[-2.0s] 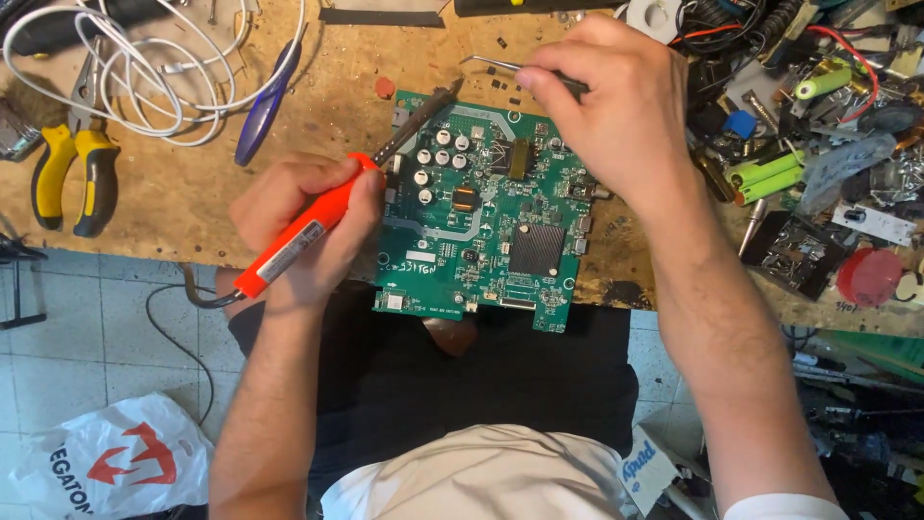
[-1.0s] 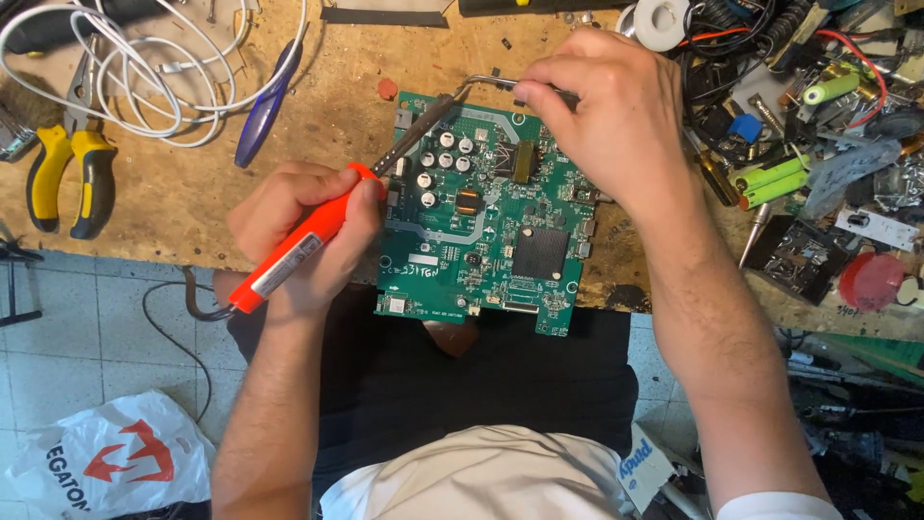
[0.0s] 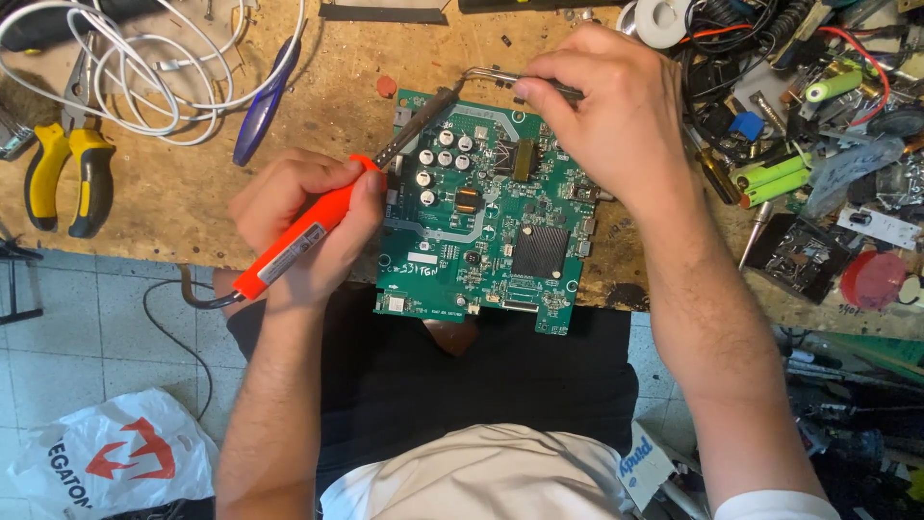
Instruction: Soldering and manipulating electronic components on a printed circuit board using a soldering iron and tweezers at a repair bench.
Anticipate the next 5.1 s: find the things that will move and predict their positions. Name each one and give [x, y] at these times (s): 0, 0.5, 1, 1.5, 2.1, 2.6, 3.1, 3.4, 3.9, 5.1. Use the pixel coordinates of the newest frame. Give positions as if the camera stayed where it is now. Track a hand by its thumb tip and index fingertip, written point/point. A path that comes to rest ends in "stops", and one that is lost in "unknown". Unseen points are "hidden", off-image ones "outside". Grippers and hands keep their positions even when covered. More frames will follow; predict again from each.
red-handled soldering iron: [346, 191] [314, 162] [307, 148] [308, 148] [291, 149] [284, 146] [275, 225] [258, 260] [265, 273] [268, 268]
curved metal tweezers: [524, 81] [532, 72] [525, 88] [520, 88] [534, 75] [533, 81] [556, 66] [553, 69] [567, 67] [567, 74]
left hand: [372, 172]/[354, 186] [320, 139]/[305, 163] [305, 117]/[291, 143] [307, 115]/[294, 144] [277, 117]/[276, 152] [264, 112]/[266, 148] [252, 203]/[253, 232] [243, 240]/[238, 256] [283, 241]/[266, 264] [272, 238]/[260, 260]
right hand: [517, 79]/[525, 73] [528, 71]/[535, 61] [515, 90]/[527, 78] [512, 93]/[521, 78] [531, 76]/[539, 69] [527, 85]/[536, 74] [550, 72]/[563, 59] [553, 69]/[563, 55] [557, 67]/[577, 71] [555, 71]/[571, 69]

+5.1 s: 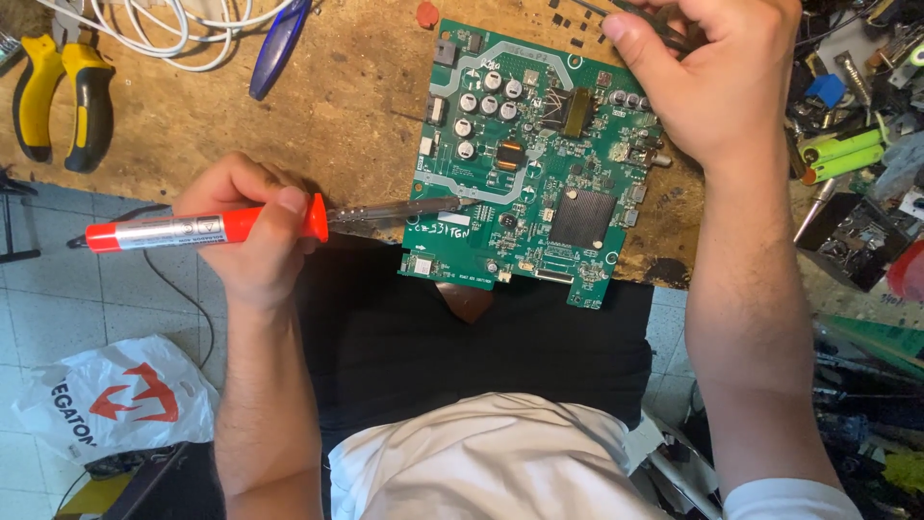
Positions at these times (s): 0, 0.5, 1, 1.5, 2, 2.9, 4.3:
red-handled soldering iron: [289, 221] [290, 221] [284, 221] [277, 209] [274, 211] [272, 210] [226, 185]
curved metal tweezers: [632, 17] [632, 16] [627, 97] [567, 190] [551, 199] [657, 98] [747, 186]
left hand: [295, 188]/[279, 212] [299, 188]/[281, 212] [289, 189]/[274, 210] [264, 186]/[250, 209] [265, 187]/[254, 206] [263, 185]/[251, 206] [185, 170]/[192, 186]
right hand: [618, 13]/[637, 11] [619, 13]/[638, 8] [577, 105]/[584, 102] [547, 197]/[556, 184] [537, 203]/[549, 196] [604, 70]/[608, 90] [757, 205]/[748, 200]

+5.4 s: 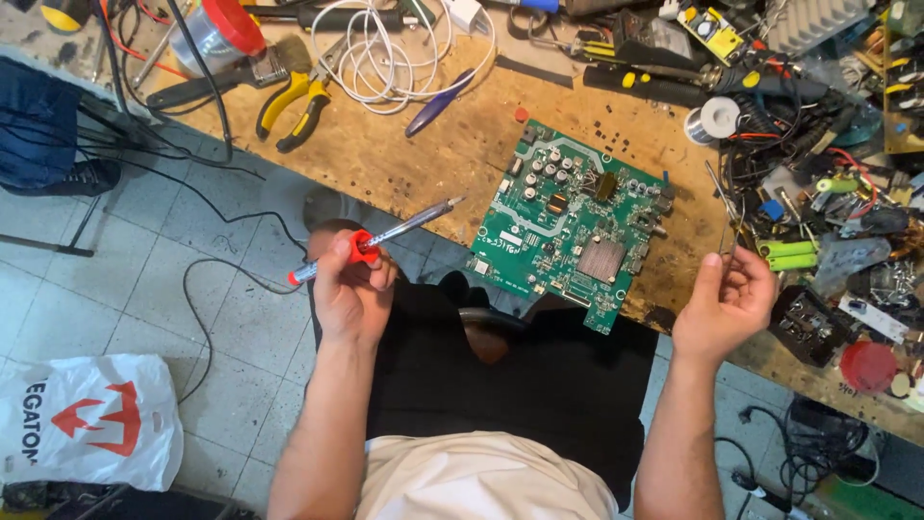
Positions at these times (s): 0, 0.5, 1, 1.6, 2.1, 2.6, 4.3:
red-handled soldering iron: [368, 244] [378, 250] [332, 261] [295, 279] [299, 269] [310, 271] outside
curved metal tweezers: [726, 253] [715, 267] [705, 265] [704, 265] [703, 264] [700, 264] hidden
left hand: [349, 242]/[354, 258] [361, 261]/[364, 246] [322, 272]/[318, 272] [282, 291]/[280, 285] [296, 290]/[289, 267] [267, 289]/[294, 271] outside
right hand: [718, 257]/[737, 251] [707, 281]/[724, 272] [729, 283]/[740, 277] [734, 283]/[744, 276] [730, 281]/[742, 273] [737, 281]/[750, 270] outside

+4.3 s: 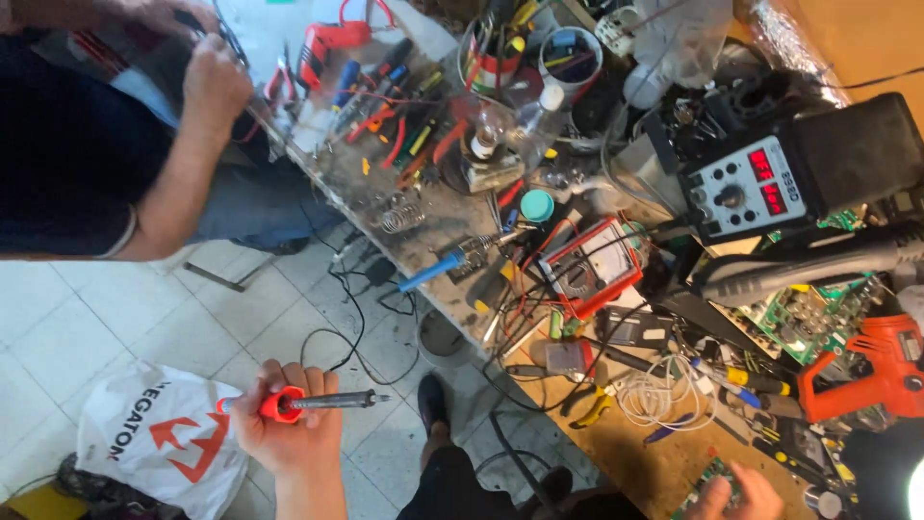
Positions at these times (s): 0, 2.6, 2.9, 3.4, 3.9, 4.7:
red-handled soldering iron: [300, 403] [128, 325] [141, 415] [419, 452] [536, 462] outside
round metal tip-cleaner tin: hidden outside [397, 243] [592, 417] [603, 424] [622, 412]
small yellow and white spool: hidden hidden [404, 250] [595, 422] [607, 426] [610, 407]
left hand: [259, 385]/[283, 394] [93, 358]/[102, 336] [109, 420]/[131, 416] [390, 439]/[395, 436] [540, 456]/[538, 449] outside
right hand: [725, 473]/[734, 465] outside [406, 288]/[402, 301] [584, 446]/[586, 460] [588, 448]/[632, 408] [618, 443]/[643, 401]

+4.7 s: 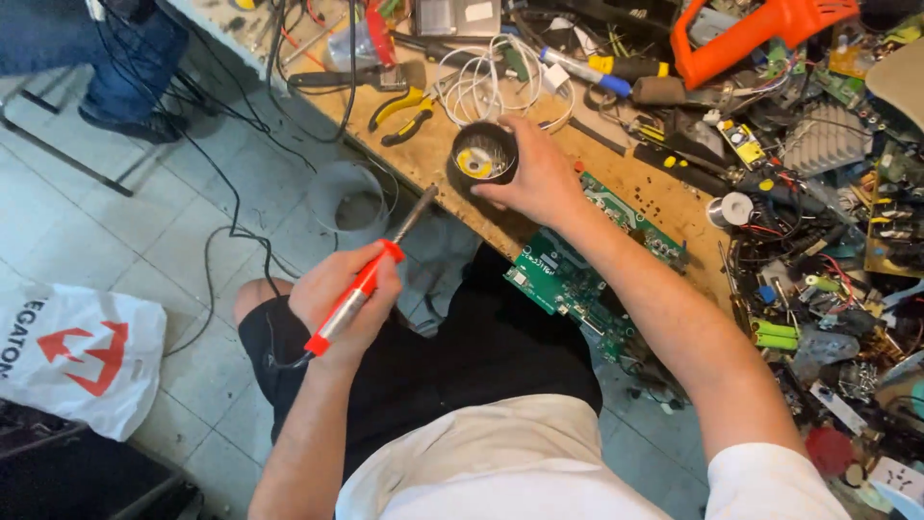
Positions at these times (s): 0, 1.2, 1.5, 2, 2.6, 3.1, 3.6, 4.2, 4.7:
red-handled soldering iron: [378, 266] [372, 271] [395, 247] [450, 225] [454, 230] [454, 228] [451, 231] [409, 248] [429, 249]
round metal tip-cleaner tin: [484, 156] [481, 166] [481, 166] [478, 180] [480, 177] [480, 179] [478, 174] [501, 172] [500, 178]
small yellow and white spool: [475, 162] [553, 75] [528, 102] stops
left hand: [394, 252]/[386, 245] [373, 268]/[367, 260] [400, 245]/[391, 234] [466, 231]/[457, 213] [466, 237]/[458, 220] [467, 238]/[457, 218] [461, 242]/[450, 223] [422, 253]/[409, 237] [448, 262]/[429, 241]
right hand: [481, 195]/[497, 122] [553, 66]/[560, 63] [493, 192]/[494, 120] [490, 204]/[481, 141] [491, 202]/[492, 143] [497, 210]/[492, 145] [480, 208]/[488, 134] [522, 192]/[477, 144] [531, 167]/[480, 160]

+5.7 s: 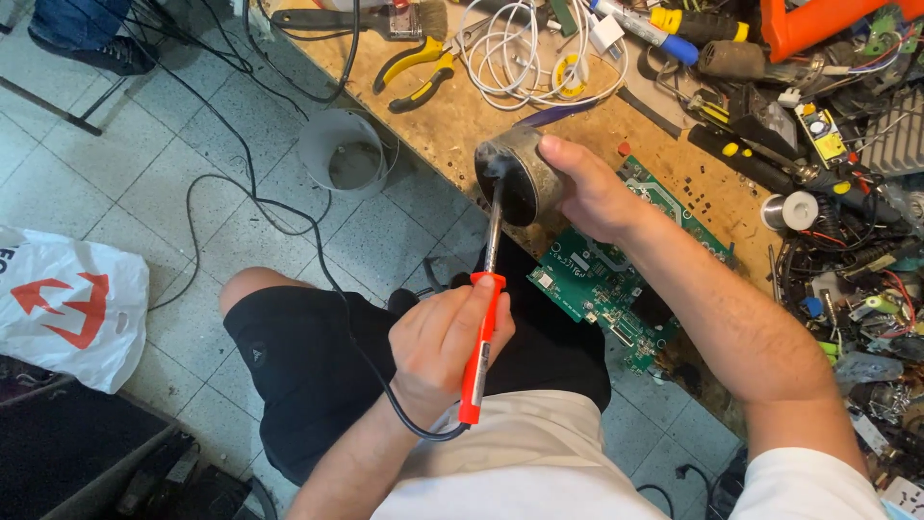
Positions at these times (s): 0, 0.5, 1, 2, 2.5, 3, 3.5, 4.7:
red-handled soldering iron: [485, 293] [490, 296] [484, 300] [447, 301] [450, 296] [449, 307] [445, 303] [459, 310]
left hand: [509, 295]/[500, 281] [515, 300]/[503, 289] [508, 306]/[496, 295] [465, 310]/[447, 296] [471, 305]/[452, 294] [468, 322]/[450, 308] [463, 315]/[446, 298] [471, 324]/[460, 303]
right hand: [542, 139]/[489, 164] [548, 142]/[498, 161] [549, 145]/[499, 162] [544, 153]/[496, 161] [548, 134]/[501, 137] [547, 136]/[509, 151] [540, 142]/[516, 171] [550, 132]/[534, 148]

